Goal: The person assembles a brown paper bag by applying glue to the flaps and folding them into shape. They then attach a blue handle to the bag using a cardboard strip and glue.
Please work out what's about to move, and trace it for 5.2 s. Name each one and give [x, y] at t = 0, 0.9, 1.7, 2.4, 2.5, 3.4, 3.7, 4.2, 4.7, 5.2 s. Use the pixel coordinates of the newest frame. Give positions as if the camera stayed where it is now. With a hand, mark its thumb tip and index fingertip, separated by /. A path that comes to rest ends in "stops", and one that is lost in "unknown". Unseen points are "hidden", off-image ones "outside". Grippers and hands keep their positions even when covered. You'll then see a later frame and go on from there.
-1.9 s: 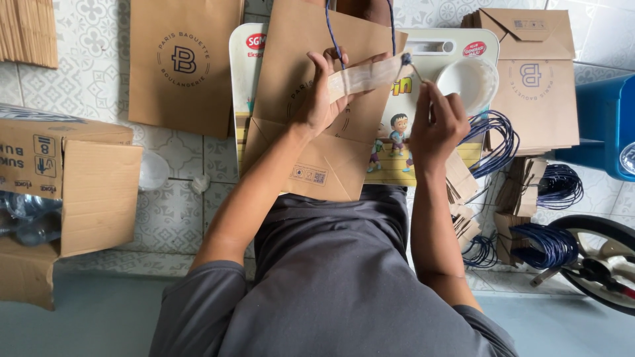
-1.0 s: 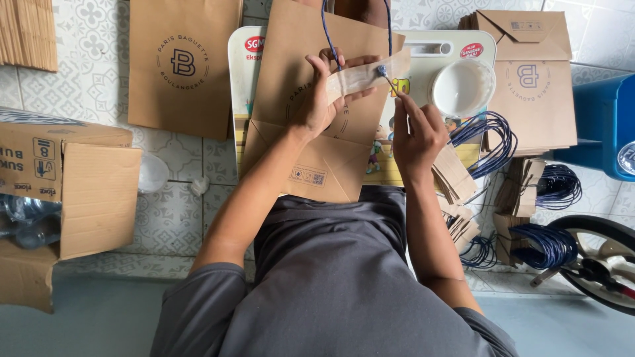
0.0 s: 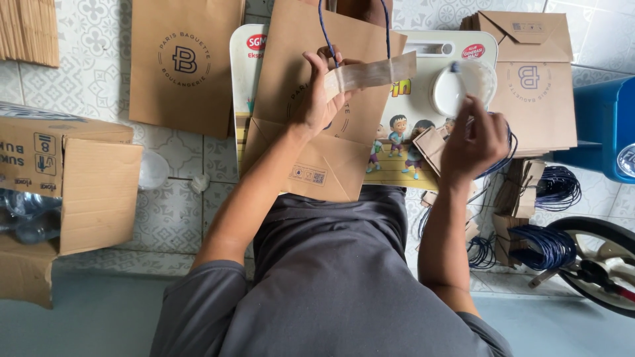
brown paper bag with logo: [319, 101] [319, 101] [312, 116] [341, 118] [341, 119] [334, 117] [331, 118] [330, 128] [327, 137] [328, 137]
blue cord handle with cardboard strip: [371, 74] [390, 99] outside outside outside outside outside [334, 14] [334, 33] [323, 12]
thin glue brush with blue tip: [461, 85] hidden [481, 94] stops
left hand: [307, 52]/[340, 62] [289, 69]/[346, 89] [275, 15]/[275, 7] [301, 25]/[301, 26] [302, 26]/[299, 26] outside outside outside [281, 17]/[292, 16] [287, 30]/[294, 25]
right hand: [467, 103]/[467, 100] [371, 128]/[385, 62] outside outside outside outside outside [342, 14]/[330, 0] [341, 39]/[327, 14] [363, 34]/[366, 23]

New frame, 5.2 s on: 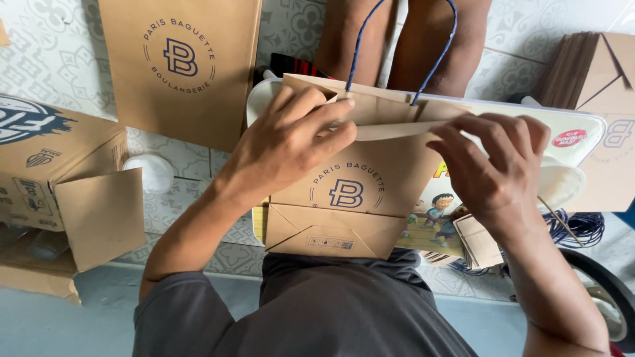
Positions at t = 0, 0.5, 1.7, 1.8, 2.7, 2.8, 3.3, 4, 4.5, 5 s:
brown paper bag with logo: [352, 173] [350, 167] [344, 167] [345, 168] [344, 171] [344, 172] [344, 172] [344, 174] [352, 192] [353, 192]
blue cord handle with cardboard strip: [382, 108] [376, 96] [375, 97] [374, 98] [374, 98] [374, 100] [373, 100] [372, 99] [376, 110] [376, 108]
left hand: [327, 117]/[339, 129] [342, 111]/[335, 101] [305, 92]/[314, 102] [304, 93]/[315, 103] [308, 93]/[319, 107] [308, 94]/[320, 107] [309, 94]/[320, 108] [305, 95]/[319, 110] [313, 107]/[319, 120] [317, 112]/[324, 120]
right hand: [429, 134]/[437, 129] [412, 114]/[431, 108] [419, 113]/[421, 114] [413, 119]/[422, 114] [421, 68]/[446, 72] [421, 69]/[444, 73] [425, 67]/[445, 71] [409, 110]/[422, 106] [419, 108]/[414, 103] [420, 109]/[415, 107]

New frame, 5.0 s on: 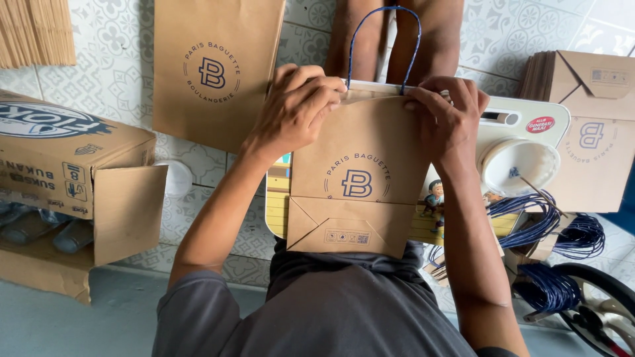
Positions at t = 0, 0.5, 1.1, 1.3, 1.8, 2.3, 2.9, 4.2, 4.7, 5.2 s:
brown paper bag with logo: [358, 167] [358, 177] [376, 209] [378, 207] [378, 203] [377, 201] [379, 205] [343, 199] [342, 191] [360, 233]
blue cord handle with cardboard strip: [375, 92] [379, 90] [412, 127] [412, 124] [411, 123] [408, 122] [411, 129] [424, 175] [421, 167] [443, 210]
bundle of blue handles with cardboard strips: [512, 222] [512, 222] [512, 222] [512, 222] [512, 222] [512, 222] [512, 222] [491, 224] [487, 216] [491, 240]
left hand: [327, 96]/[333, 101] [338, 101]/[350, 93] [377, 136]/[384, 122] [375, 137]/[389, 124] [374, 149]/[394, 126] [392, 143]/[412, 117] [395, 154]/[404, 121] [384, 175]/[395, 149] [386, 163]/[403, 143] [458, 279]/[492, 228]
right hand: [412, 95]/[407, 92] [425, 102]/[405, 92] [440, 153]/[436, 134] [413, 151]/[430, 128] [391, 155]/[409, 130] [403, 157]/[418, 132] [418, 155]/[435, 138] [472, 251]/[491, 230] [476, 239]/[496, 228] [483, 270]/[501, 263]

